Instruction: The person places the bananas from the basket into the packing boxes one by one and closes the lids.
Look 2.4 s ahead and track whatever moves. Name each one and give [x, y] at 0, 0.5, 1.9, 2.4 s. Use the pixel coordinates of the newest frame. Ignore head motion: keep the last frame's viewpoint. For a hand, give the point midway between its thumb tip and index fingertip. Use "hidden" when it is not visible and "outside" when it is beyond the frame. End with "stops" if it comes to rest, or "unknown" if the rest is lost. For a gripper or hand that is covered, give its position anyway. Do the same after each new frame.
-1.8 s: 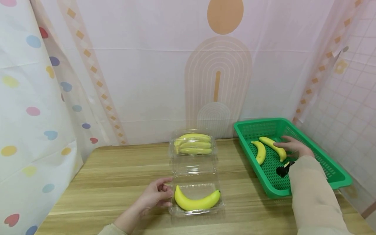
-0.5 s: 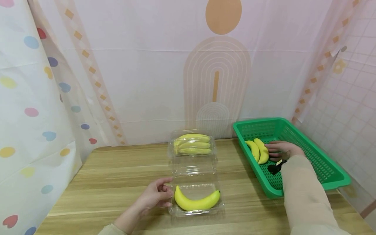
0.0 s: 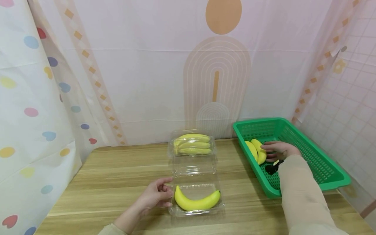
yellow banana: [261, 150] [260, 149] [261, 137] hidden
right hand: [253, 145] [251, 146] [252, 134] unknown

